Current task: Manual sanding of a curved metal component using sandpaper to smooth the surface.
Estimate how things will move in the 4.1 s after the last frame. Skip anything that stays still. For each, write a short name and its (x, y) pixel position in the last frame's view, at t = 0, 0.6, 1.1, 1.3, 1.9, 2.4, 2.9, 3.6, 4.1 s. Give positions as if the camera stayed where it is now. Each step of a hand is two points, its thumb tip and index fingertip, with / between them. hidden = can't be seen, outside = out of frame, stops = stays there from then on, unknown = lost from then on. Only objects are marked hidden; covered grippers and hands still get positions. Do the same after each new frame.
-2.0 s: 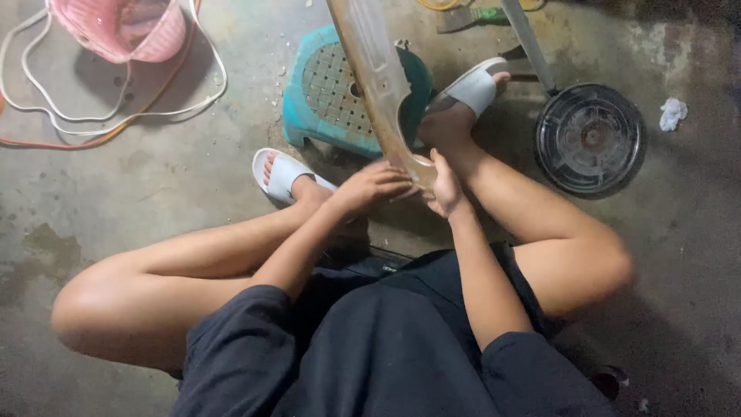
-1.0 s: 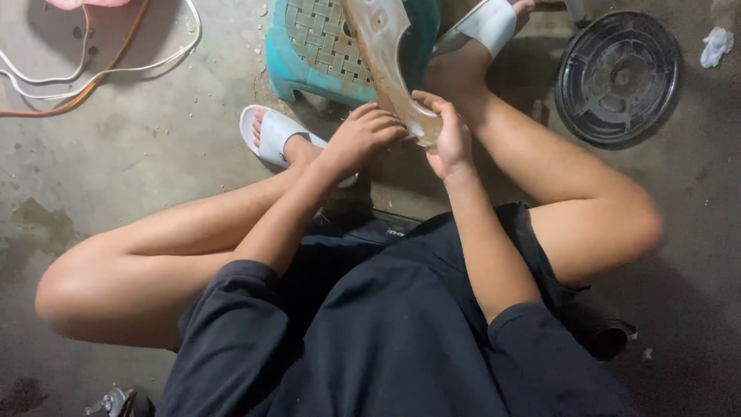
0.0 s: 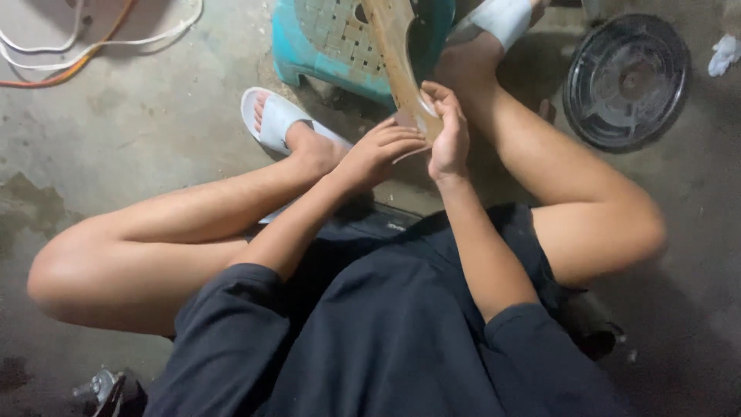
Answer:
long curved rusty metal piece: (391, 32) (385, 22) (389, 12) (392, 16) (399, 13) (394, 10) stops
small reddish-brown sandpaper piece: (405, 137) (397, 129) (404, 125) (398, 122) (409, 132) (406, 135) (407, 133) (398, 125) (400, 130)
right hand: (439, 104)/(428, 88) (440, 107)/(428, 90) (443, 108)/(432, 93) (446, 107)/(437, 94) (452, 104)/(444, 97) (449, 104)/(443, 98) (454, 101)/(447, 95) (450, 103)/(443, 97) (448, 106)/(442, 99)

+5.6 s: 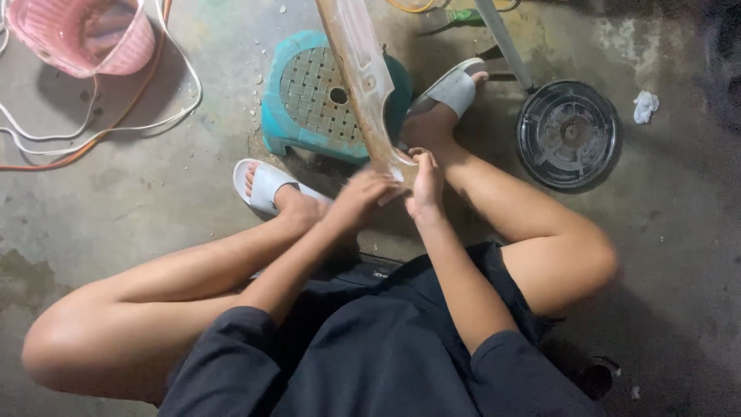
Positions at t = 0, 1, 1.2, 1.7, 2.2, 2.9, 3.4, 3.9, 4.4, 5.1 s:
long curved rusty metal piece: (365, 79) (377, 84) (377, 87) (355, 91) (362, 86) (363, 93) (354, 91) (353, 86) (354, 89) (359, 91)
small reddish-brown sandpaper piece: (386, 186) (374, 177) (376, 182) (378, 172) (370, 172) (365, 176) (355, 178) (362, 175) stops
right hand: (420, 157)/(415, 154) (418, 157)/(410, 155) (417, 159)/(410, 158) (408, 149)/(406, 144) (403, 147)/(401, 146) (414, 159)/(410, 160) (404, 160)/(402, 160) (406, 159)/(405, 161) stops

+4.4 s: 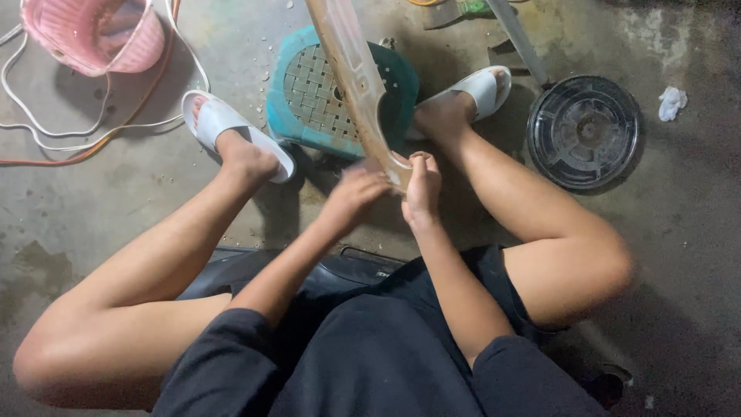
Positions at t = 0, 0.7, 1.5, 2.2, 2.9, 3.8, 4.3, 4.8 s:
left hand: (375, 188)/(386, 184) (377, 186)/(387, 181) (389, 193)/(397, 190) (380, 187)/(386, 179) (383, 190)/(390, 186) (388, 195)/(398, 192) (384, 187)/(394, 183) (382, 182)/(391, 177)

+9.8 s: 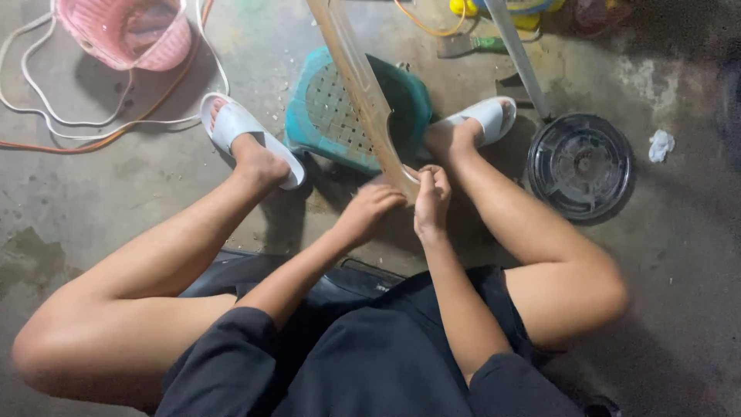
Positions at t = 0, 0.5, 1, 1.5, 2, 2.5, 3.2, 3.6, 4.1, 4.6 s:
left hand: (389, 202)/(400, 196) (383, 188)/(391, 183) (389, 199)/(398, 193) (393, 200)/(398, 195) (391, 197)/(396, 193) (396, 204)/(403, 202) (386, 191)/(394, 189) (391, 200)/(398, 198) stops

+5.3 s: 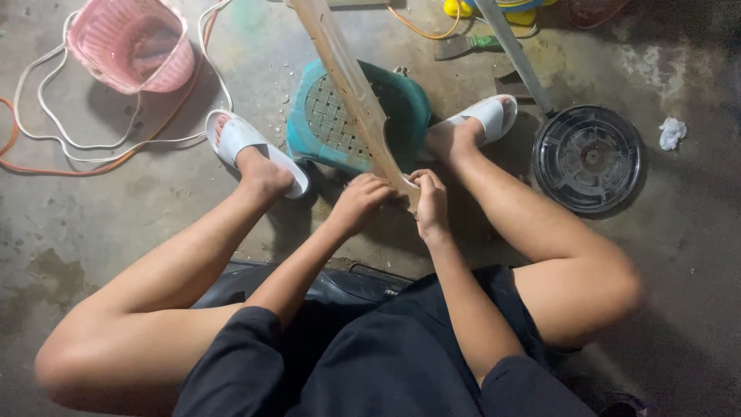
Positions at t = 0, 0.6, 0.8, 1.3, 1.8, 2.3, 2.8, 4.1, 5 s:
small reddish-brown sandpaper piece: (381, 184) (382, 184) (386, 190) (390, 195) (374, 179) (381, 186) (383, 188) (390, 195) (391, 201)

